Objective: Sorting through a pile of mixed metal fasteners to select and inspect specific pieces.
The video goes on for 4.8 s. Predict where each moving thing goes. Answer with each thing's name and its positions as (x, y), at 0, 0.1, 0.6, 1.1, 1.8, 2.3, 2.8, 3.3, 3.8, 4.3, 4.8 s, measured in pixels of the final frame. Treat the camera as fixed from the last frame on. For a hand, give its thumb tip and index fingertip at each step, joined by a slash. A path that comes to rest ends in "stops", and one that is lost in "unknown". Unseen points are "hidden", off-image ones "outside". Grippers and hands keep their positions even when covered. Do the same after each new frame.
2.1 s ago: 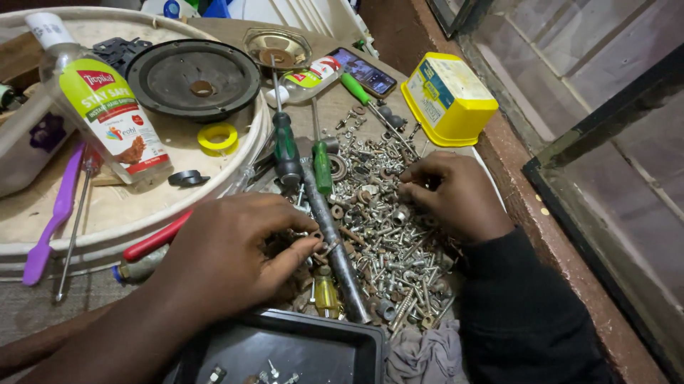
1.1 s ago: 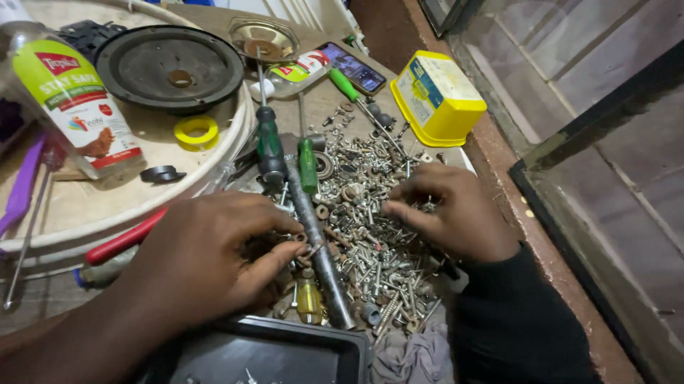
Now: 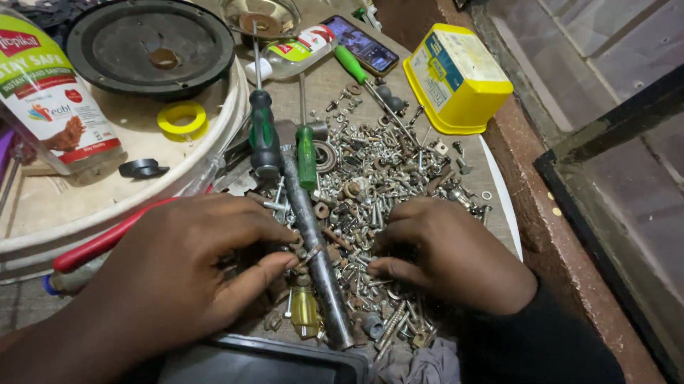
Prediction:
right hand: (366, 270)/(378, 259) (373, 263)/(385, 257) (375, 251)/(380, 240) (372, 263)/(389, 259) (368, 260)/(387, 263) (370, 264)/(381, 263) (386, 292)/(394, 279) (370, 316)/(382, 289) (359, 311)/(377, 289) (366, 287)/(375, 278) (355, 294)/(373, 281)

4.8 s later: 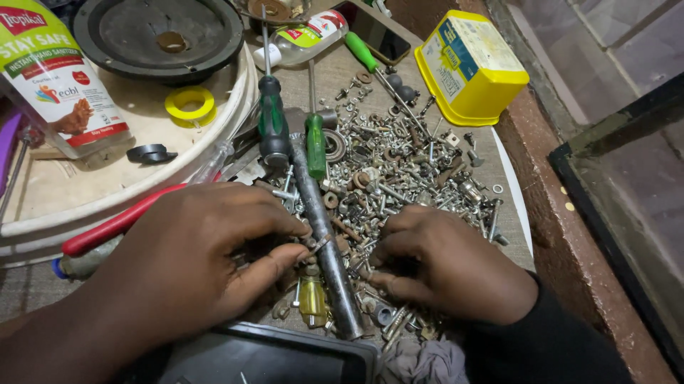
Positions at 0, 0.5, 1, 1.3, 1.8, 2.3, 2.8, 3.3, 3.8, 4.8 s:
small steel bolt: (318, 245) (317, 247) (317, 246) (317, 246) (318, 246) (317, 247) (293, 226) (288, 220) (284, 214) (295, 236)
left hand: (303, 255)/(308, 239) (304, 257)/(307, 241) (304, 257)/(307, 241) (305, 257)/(307, 239) (305, 257)/(305, 242) (304, 258)/(304, 242) (297, 246)/(298, 226) (267, 221)/(294, 192) (283, 227)/(300, 197) (290, 248)/(292, 241)
right hand: (363, 285)/(381, 272) (381, 280)/(387, 274) (373, 287)/(378, 279) (370, 279)/(378, 263) (374, 272)/(379, 267) (369, 279)/(375, 276) (307, 225)/(312, 225) (391, 173)/(382, 163) (399, 158)/(396, 147) (361, 212)/(355, 196)

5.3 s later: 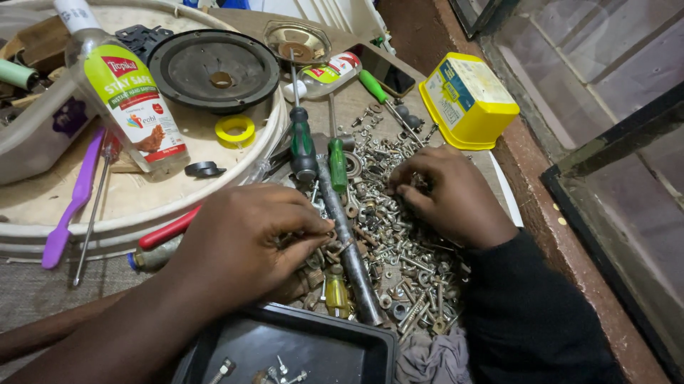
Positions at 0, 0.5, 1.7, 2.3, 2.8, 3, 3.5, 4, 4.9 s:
right hand: (395, 192)/(391, 184) (379, 220)/(374, 208) (380, 237)/(376, 220) (371, 222)/(378, 219) (393, 170)/(391, 163) (401, 160)/(397, 152) (419, 155)/(415, 151) (372, 192)/(367, 158) (398, 174)/(392, 165)

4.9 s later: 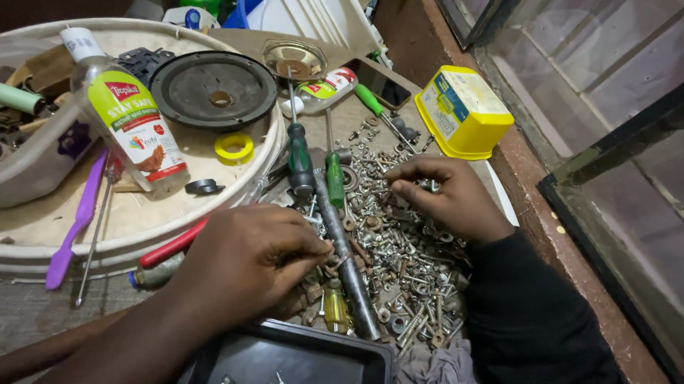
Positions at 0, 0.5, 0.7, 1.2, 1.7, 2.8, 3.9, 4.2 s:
right hand: (394, 187)/(388, 177) (389, 165)/(377, 147) (388, 176)/(375, 160) (392, 173)/(381, 162) (401, 178)/(379, 165) (436, 144)/(436, 141) (452, 141)/(448, 141) (486, 148)/(477, 134)

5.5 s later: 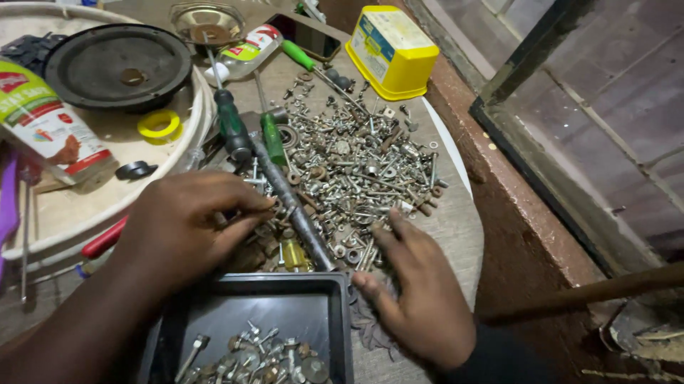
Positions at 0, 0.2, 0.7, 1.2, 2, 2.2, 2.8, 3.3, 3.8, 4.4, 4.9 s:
small steel bolt: (275, 208) (274, 209) (275, 206) (273, 207) (276, 208) (275, 209) (274, 209) (278, 209) (278, 210) (270, 198) (259, 166)
small metal nut: hidden hidden hidden hidden hidden hidden hidden hidden hidden (350, 178) (265, 154)
left hand: (261, 218)/(269, 208) (261, 218)/(267, 210) (262, 216)/(270, 207) (261, 215)/(266, 209) (261, 221)/(270, 210) (263, 219)/(271, 211) (262, 215)/(270, 211) (265, 217)/(270, 210) (268, 218)/(270, 210) (268, 205)/(269, 196) (256, 181)/(255, 161)
right hand: (358, 276)/(372, 219) (352, 287)/(357, 233) (375, 273)/(364, 260) (432, 197)/(429, 181) (339, 263)/(338, 219) (356, 272)/(364, 214) (396, 229)/(360, 199) (388, 228)/(372, 223) (364, 205)/(369, 198) (354, 182)/(357, 183) (274, 164)/(286, 141)

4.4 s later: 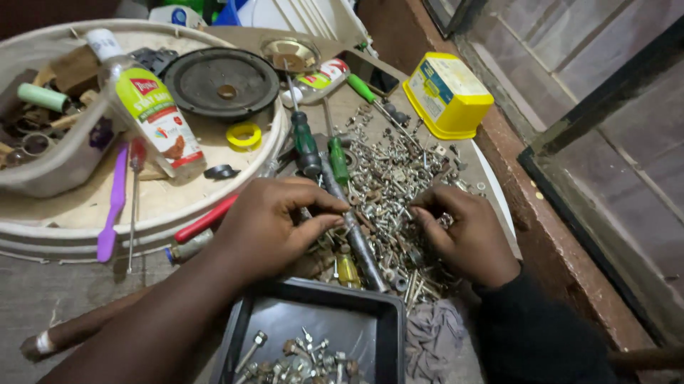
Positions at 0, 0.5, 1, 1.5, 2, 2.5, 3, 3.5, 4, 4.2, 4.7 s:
small steel bolt: (346, 214) (340, 185) (341, 192) (339, 194) (356, 214) (353, 216) hidden hidden hidden hidden hidden
small metal nut: (410, 207) (351, 176) (348, 189) (344, 192) (434, 158) (437, 176) hidden hidden hidden hidden (466, 171)
left hand: (344, 221)/(346, 213) (336, 198)/(337, 180) (337, 201)/(340, 183) (338, 203)/(336, 196) (354, 223)/(349, 215) (354, 225)/(347, 219) (359, 344)/(342, 344) (375, 341)/(313, 323) (380, 344)/(323, 319) (377, 339)/(324, 324) (368, 274)/(334, 271)
right hand: (414, 212)/(416, 212) (357, 185)/(373, 167) (353, 200)/(366, 180) (347, 201)/(357, 179) (436, 164)/(437, 153) (438, 187)/(442, 171) (373, 252)/(351, 240) (363, 265)/(350, 258) (355, 259)/(356, 256) (354, 262)/(349, 251) (475, 177)/(490, 169)

